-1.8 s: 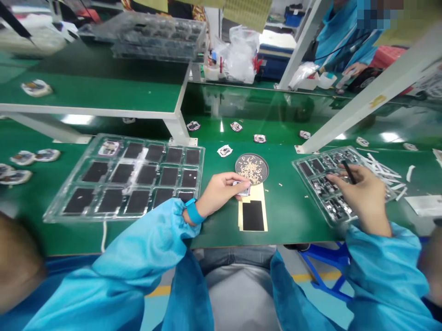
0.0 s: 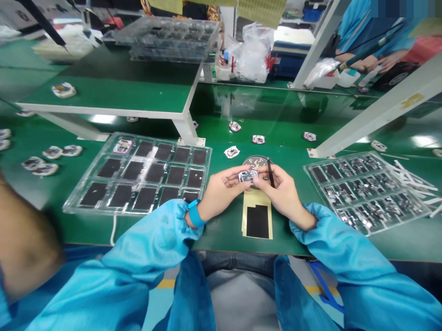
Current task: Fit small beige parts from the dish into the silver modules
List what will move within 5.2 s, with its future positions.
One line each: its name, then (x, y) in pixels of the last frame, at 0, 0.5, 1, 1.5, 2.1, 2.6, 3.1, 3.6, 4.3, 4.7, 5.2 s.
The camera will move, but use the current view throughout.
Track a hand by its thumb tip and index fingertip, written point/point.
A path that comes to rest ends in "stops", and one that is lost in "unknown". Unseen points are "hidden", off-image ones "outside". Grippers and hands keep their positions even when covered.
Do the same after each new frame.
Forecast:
black tweezers: (271, 173) (266, 174) (265, 171) (271, 174) (264, 182) (266, 182) (292, 165) (277, 182) (274, 183) (286, 182) (280, 184)
silver module with purple rim: (247, 177) (251, 180) (251, 178) (251, 180) (249, 180) (251, 181) (238, 127) stops
silver module with purple rim: (235, 126) (235, 126) (235, 126) (235, 126) (235, 126) (235, 126) (233, 134) (232, 139) (247, 193) stops
small black and silver circuit board: (248, 175) (251, 179) (251, 177) (251, 179) (249, 179) (252, 180) (238, 126) stops
left hand: (253, 185)/(251, 167) (255, 187)/(256, 172) (253, 182)/(254, 173) (251, 183)/(252, 176) (249, 184)/(254, 176) (249, 183)/(255, 177) (233, 129)/(225, 121) (238, 145)/(232, 136) (252, 206)/(254, 188) (252, 190)/(253, 184) (251, 189)/(254, 184)
right hand: (253, 180)/(258, 172) (250, 181)/(251, 174) (247, 178)/(249, 178) (257, 175)/(255, 175) (256, 183)/(255, 180) (258, 184)/(255, 181) (282, 163)/(275, 168) (265, 192)/(267, 189) (261, 192)/(265, 190) (268, 187)/(270, 184) (261, 191)/(261, 187)

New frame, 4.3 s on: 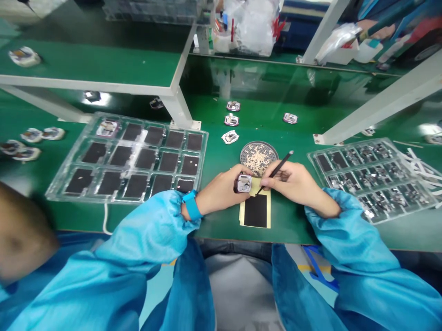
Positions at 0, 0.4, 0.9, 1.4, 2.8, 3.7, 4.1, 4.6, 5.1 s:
black tweezers: (275, 172) (288, 171) (281, 173) (284, 171) (298, 165) (270, 164) stops
silver module with purple rim: (243, 183) (242, 179) (244, 179) (246, 180) (244, 181) (247, 170) (250, 170) (254, 169) (255, 168)
left hand: (249, 195)/(252, 177) (250, 178)/(251, 172) (249, 178)/(252, 172) (249, 174)/(254, 170) (249, 167)/(249, 169) (250, 178)/(253, 159) (251, 177)/(255, 159) (254, 176)/(256, 163) (249, 173)/(254, 165)
right hand: (260, 181)/(265, 179) (267, 176)/(271, 173) (260, 179)/(260, 176) (261, 177)/(264, 173) (276, 173)/(283, 169) (254, 172)/(263, 187) (254, 171)/(262, 185) (250, 172)/(252, 168) (247, 169)/(250, 169)

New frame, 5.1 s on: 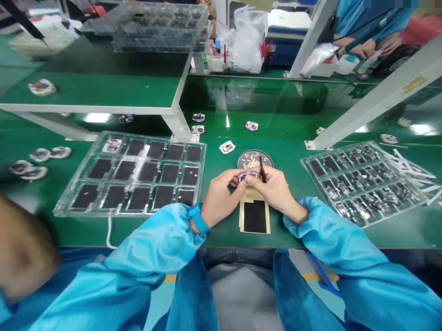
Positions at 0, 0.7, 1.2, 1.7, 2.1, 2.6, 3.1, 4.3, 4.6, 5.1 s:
black tweezers: (262, 171) (259, 181) (270, 166) (288, 160) (266, 181) (269, 181) (291, 173) (271, 182) (268, 181) (308, 161)
silver module with purple rim: (248, 176) (242, 179) (226, 124) (208, 121) stops
silver module with purple rim: (198, 129) (198, 129) (212, 148) (226, 170) (239, 188) (238, 194) (234, 187) (235, 188) (234, 188) (239, 185)
small black and silver circuit board: (248, 175) (243, 178) (226, 123) (208, 121) stops
left hand: (246, 180)/(250, 173) (243, 182)/(249, 175) (218, 123)/(217, 119) (217, 115)/(211, 109) (235, 189)/(243, 175) (243, 202)/(243, 188) (247, 202)/(244, 180) (239, 189)/(244, 179) (240, 192)/(244, 178) (243, 187)/(241, 172)
right hand: (244, 176)/(247, 177) (252, 183)/(249, 179) (265, 168)/(262, 164) (282, 158)/(278, 170) (259, 182)/(259, 182) (260, 183)/(262, 183) (284, 173)/(284, 174) (260, 185)/(260, 183) (257, 185)/(257, 184) (307, 156)/(294, 168)

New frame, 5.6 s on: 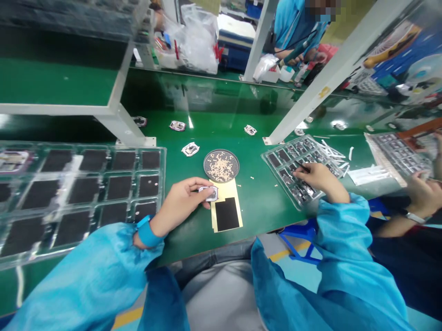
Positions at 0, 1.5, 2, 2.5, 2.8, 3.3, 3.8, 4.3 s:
black tweezers: (304, 168) (279, 155) (232, 169) (230, 168) (231, 168) (231, 170) (227, 172) (225, 168)
silver module with purple rim: (209, 193) (210, 195) (202, 183) (205, 180) (204, 178) (207, 178) (209, 181) (208, 176)
small black and silver circuit board: hidden (268, 164) (207, 179) (207, 177) (206, 176) (208, 176) (210, 180) (208, 175)
left hand: (216, 189)/(213, 186) (218, 188)/(214, 189) (199, 177)/(206, 171) (212, 186)/(208, 168) (210, 184)/(210, 168) (213, 185)/(208, 167) (214, 186)/(215, 174) (211, 182)/(214, 173)
right hand: (293, 174)/(298, 175) (268, 158)/(270, 164) (216, 180)/(218, 187) (214, 174)/(218, 183) (214, 174)/(219, 183) (214, 178)/(217, 171) (209, 182)/(215, 182) (206, 179)/(215, 180)

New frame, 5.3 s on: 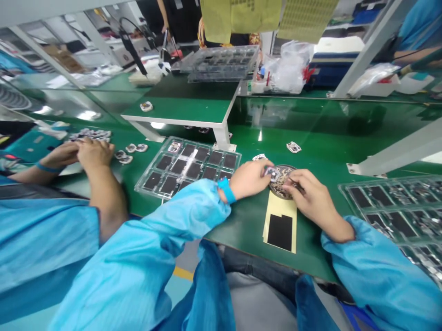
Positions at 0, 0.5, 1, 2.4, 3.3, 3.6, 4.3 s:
black tweezers: (297, 186) (315, 180) (299, 193) (300, 195) (304, 193) (300, 194) (307, 193)
silver module with purple rim: (271, 172) (247, 139) stops
small black and silver circuit board: (271, 171) (247, 139) stops
right hand: (286, 187)/(284, 183) (307, 179)/(300, 184) (287, 193)/(288, 195) (289, 201)/(291, 201) (289, 199)/(294, 198) (287, 202)/(290, 199) (291, 197)/(294, 196)

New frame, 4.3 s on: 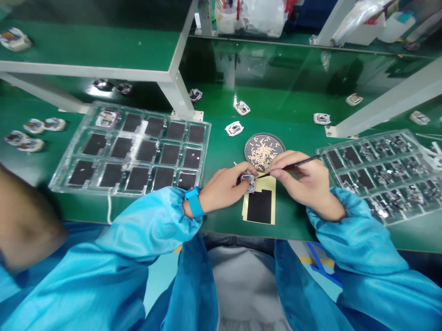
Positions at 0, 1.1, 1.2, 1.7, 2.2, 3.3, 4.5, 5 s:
black tweezers: (289, 166) (289, 170) (286, 170) (281, 170) (418, 135) (274, 165) (275, 165) (282, 162)
silver module with purple rim: (248, 183) (249, 182) (248, 182) (248, 179) (246, 175) (249, 187) (253, 167) (253, 163)
left hand: (247, 180)/(256, 177) (248, 180)/(257, 174) (247, 181)/(258, 174) (252, 181)/(258, 173) (258, 177)/(255, 169) (261, 174)/(258, 180) (252, 168)/(258, 156) (257, 172)/(258, 152)
right hand: (271, 174)/(275, 172) (269, 178)/(269, 177) (269, 178)/(270, 176) (271, 173)/(274, 172) (392, 137)/(384, 144) (260, 167)/(252, 167) (259, 169)/(266, 186) (260, 166)/(267, 165)

